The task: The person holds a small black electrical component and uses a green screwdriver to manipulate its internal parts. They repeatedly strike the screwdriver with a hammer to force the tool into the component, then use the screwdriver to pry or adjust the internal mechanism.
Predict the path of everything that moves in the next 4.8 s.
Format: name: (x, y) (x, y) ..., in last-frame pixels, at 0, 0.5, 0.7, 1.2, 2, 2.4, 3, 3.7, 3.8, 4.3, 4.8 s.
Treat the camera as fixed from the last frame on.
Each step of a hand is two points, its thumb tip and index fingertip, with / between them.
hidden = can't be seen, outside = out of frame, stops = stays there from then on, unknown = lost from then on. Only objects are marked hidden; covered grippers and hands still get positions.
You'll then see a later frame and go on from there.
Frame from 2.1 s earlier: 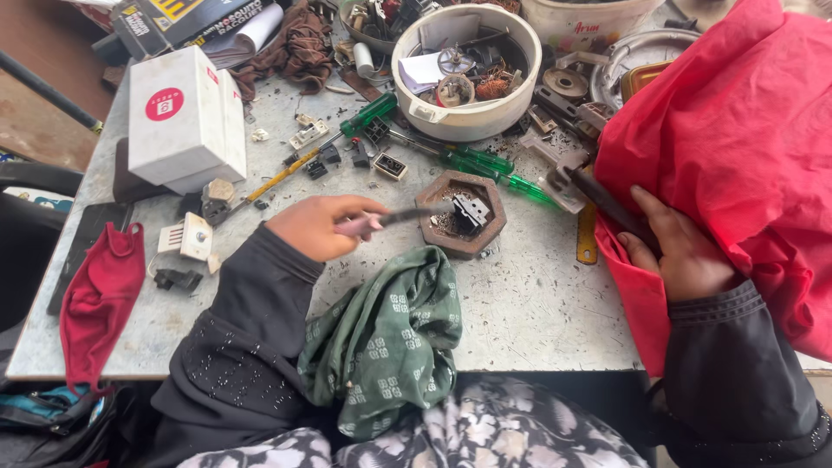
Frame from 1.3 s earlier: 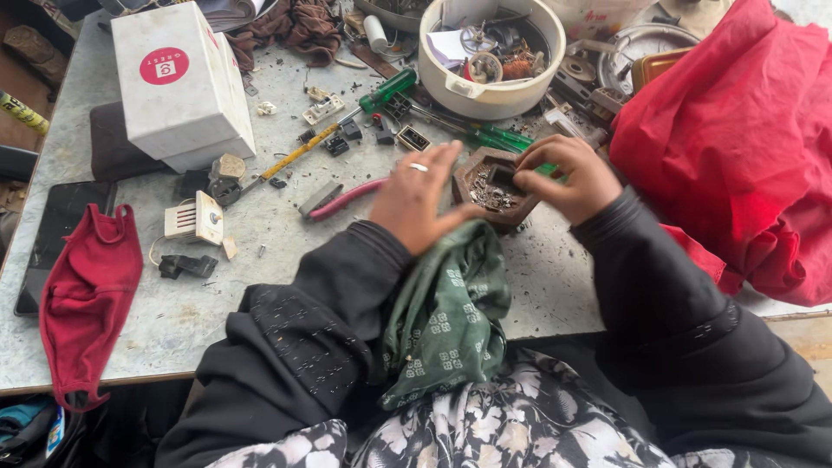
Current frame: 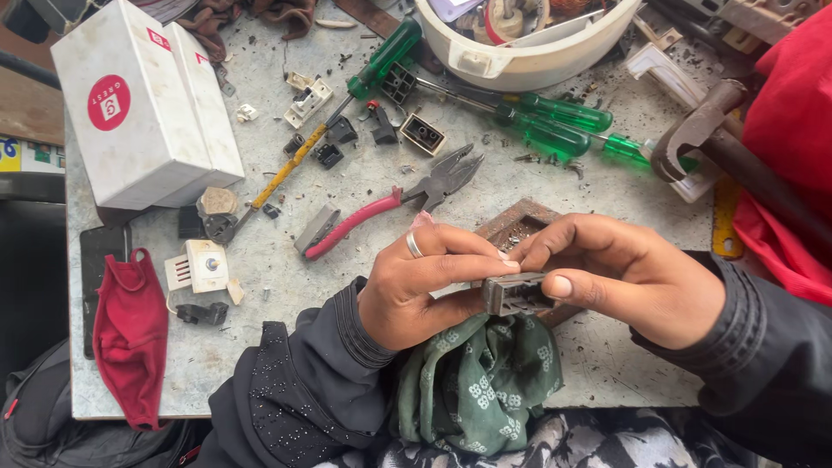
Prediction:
small black electrical component: (519, 294) (518, 277) (522, 271) (522, 255) (510, 283) (504, 289) (508, 285) (527, 293) (528, 288) (529, 295) (523, 293)
left hand: (490, 307)/(509, 268) (453, 282)/(484, 245) (390, 254)/(408, 205) (362, 235)/(394, 187) (500, 344)/(491, 263) (503, 339)/(482, 280) (503, 333)/(494, 270) (503, 333)/(507, 303) (503, 335)/(517, 319) (490, 322)/(497, 297) (508, 344)/(511, 257)
right hand: (557, 279)/(527, 263) (551, 299)/(525, 233) (551, 296)/(531, 256) (549, 294)/(536, 229) (540, 322)/(532, 252) (541, 329)/(526, 259) (542, 328)/(524, 252) (557, 306)/(545, 275) (560, 305)/(552, 276) (550, 317)/(556, 299) (551, 319)/(551, 284)

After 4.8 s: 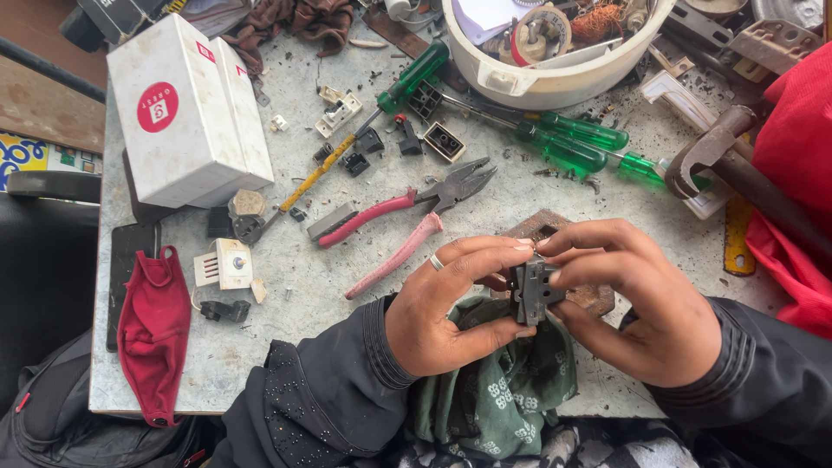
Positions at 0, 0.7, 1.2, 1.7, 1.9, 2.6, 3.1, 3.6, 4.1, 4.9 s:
small black electrical component: (534, 290) (540, 301) (536, 308) (528, 310) (528, 310) (526, 314) (516, 299) (531, 255) (572, 242) (581, 229)
green-handled screwdriver: (538, 138) (538, 138) (538, 138) (538, 138) (538, 138) (538, 138) (538, 138) (538, 138) (538, 138) (558, 172)
left hand: (520, 336)/(524, 252) (532, 360)/(531, 268) (529, 357)/(540, 284) (528, 352)/(540, 282) (524, 348)/(529, 280) (508, 322)/(499, 315) (519, 333)/(506, 277) (529, 317)/(526, 237) (542, 308)/(545, 253) (410, 198)/(381, 147)
right hand: (561, 314)/(561, 278) (566, 356)/(536, 247) (558, 358)/(531, 254) (554, 358)/(528, 255) (549, 358)/(530, 255) (549, 332)/(526, 285) (550, 301)/(533, 270) (703, 152)/(701, 125) (643, 172)/(648, 161) (625, 201)/(638, 178)

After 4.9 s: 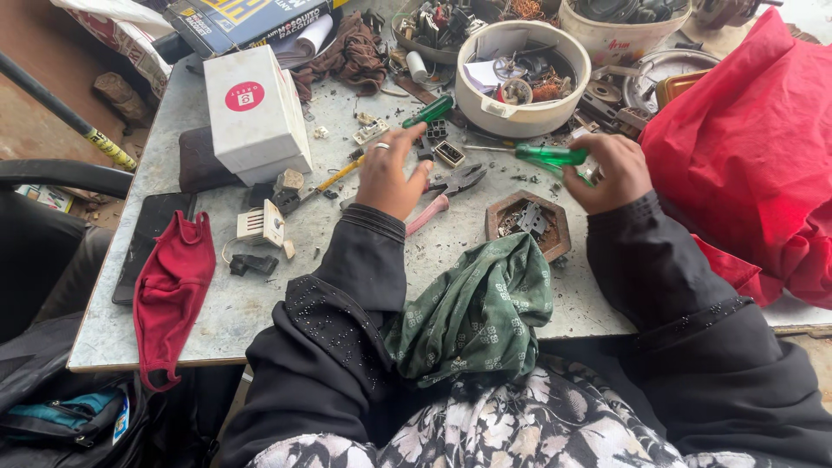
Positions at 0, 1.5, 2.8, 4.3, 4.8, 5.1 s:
green-handled screwdriver: (526, 153) (572, 140) (614, 147) (610, 136) (611, 147) (610, 138)
claw hammer: (630, 171) (630, 171) (651, 175) outside (796, 126) hidden
green patterned cloth: (474, 312) (514, 347) (527, 328) stops
left hand: (431, 166)/(421, 122) (583, 164)/(584, 116) (608, 171)/(621, 138) (602, 160)/(613, 144) (605, 166)/(612, 152) (599, 159)/(612, 149)
right hand: (566, 167)/(573, 148) (517, 325)/(510, 298) (659, 198)/(666, 176) outside outside (820, 166)/(831, 75)

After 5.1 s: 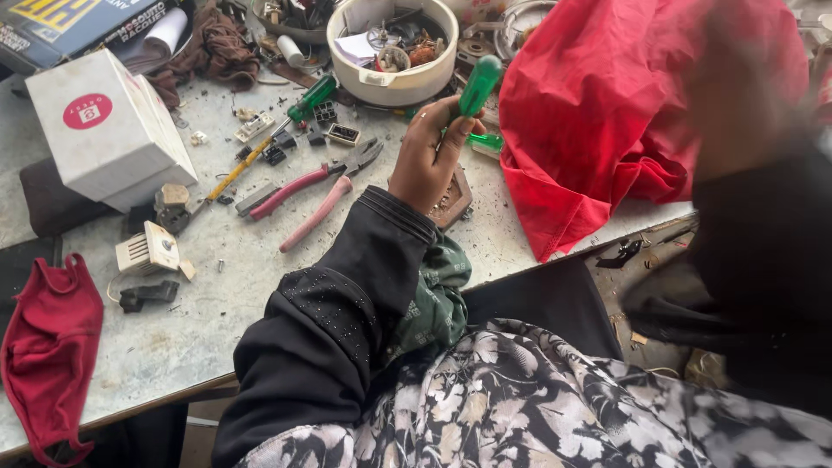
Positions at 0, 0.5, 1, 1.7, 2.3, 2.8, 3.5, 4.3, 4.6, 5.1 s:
green-handled screwdriver: (473, 99) (475, 101) (479, 92) (462, 102) (482, 105) (446, 105) (460, 112) (394, 135) (387, 145) (400, 154)
claw hammer: hidden hidden hidden (628, 57) (584, 48) (579, 63) (554, 106) (536, 137) stops
left hand: (466, 120)/(477, 109) (472, 121)/(480, 107) (465, 125)/(471, 103) (460, 130)/(464, 107) (473, 133)/(477, 115) (450, 132)/(451, 113) (463, 135)/(457, 100) (332, 74)/(315, 73) (323, 70)/(310, 65) (336, 76)/(329, 65)
right hand: (629, 88)/(616, 5) (657, 99)/(649, 17) (644, 107)/(639, 14) (630, 114)/(639, 17) (603, 122)/(602, 33) (584, 104)/(591, 28) (510, 107)/(492, 45) (410, 146)/(413, 130) (400, 171)/(390, 133) (414, 185)/(396, 147)

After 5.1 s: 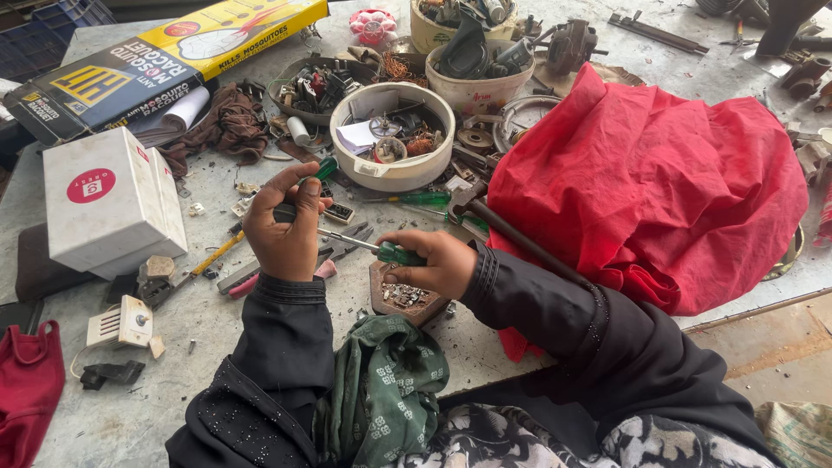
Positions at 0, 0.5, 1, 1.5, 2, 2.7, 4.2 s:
small black electrical component: (286, 212) (293, 223) (271, 229) (280, 225) (307, 229) (340, 233) (408, 240)
green-handled screwdriver: (377, 248) (378, 259) (375, 253) (388, 261) (414, 364) (424, 226) (434, 231)
left hand: (315, 181)/(311, 169) (317, 184)/(319, 168) (283, 185)/(284, 159) (301, 190)/(293, 158) (253, 192)/(281, 154) (318, 211)/(328, 206) (392, 243)/(397, 229)
right hand: (388, 280)/(375, 241) (378, 283)/(374, 262) (375, 271)/(382, 247) (388, 289)/(387, 274) (445, 382)/(409, 355) (430, 239)/(430, 215) (414, 274)/(410, 212)

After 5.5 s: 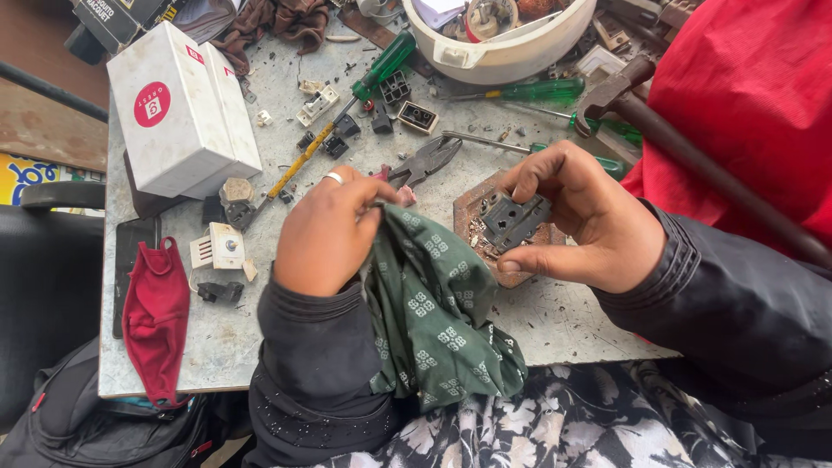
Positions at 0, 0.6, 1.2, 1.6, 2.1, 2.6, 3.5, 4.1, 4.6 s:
small black electrical component: (515, 221) (515, 231) (509, 249) (512, 253) (511, 231) (514, 222) (503, 209) (511, 238) (498, 243)
claw hammer: (689, 159) (689, 159) (689, 159) (689, 159) (689, 159) (689, 159) (689, 159) (689, 159) (596, 124)
green patterned cloth: (432, 306) (465, 338) (465, 338) (465, 338) (465, 338) (465, 338) (465, 338) (465, 338) (437, 331)
left hand: (380, 208)/(395, 192) (481, 245)/(483, 208) (474, 247)/(475, 222) (478, 257)/(479, 230) (498, 246)/(494, 213) (488, 244)/(495, 224) (482, 238)/(481, 177) (496, 243)/(501, 205) (398, 183)/(395, 160)
right hand: (520, 262)/(528, 197) (517, 277)/(526, 207) (507, 294)/(515, 212) (504, 300)/(518, 223) (501, 271)/(527, 206) (520, 243)/(518, 200) (515, 246)/(513, 174) (532, 229)/(528, 168) (591, 156)/(597, 135)

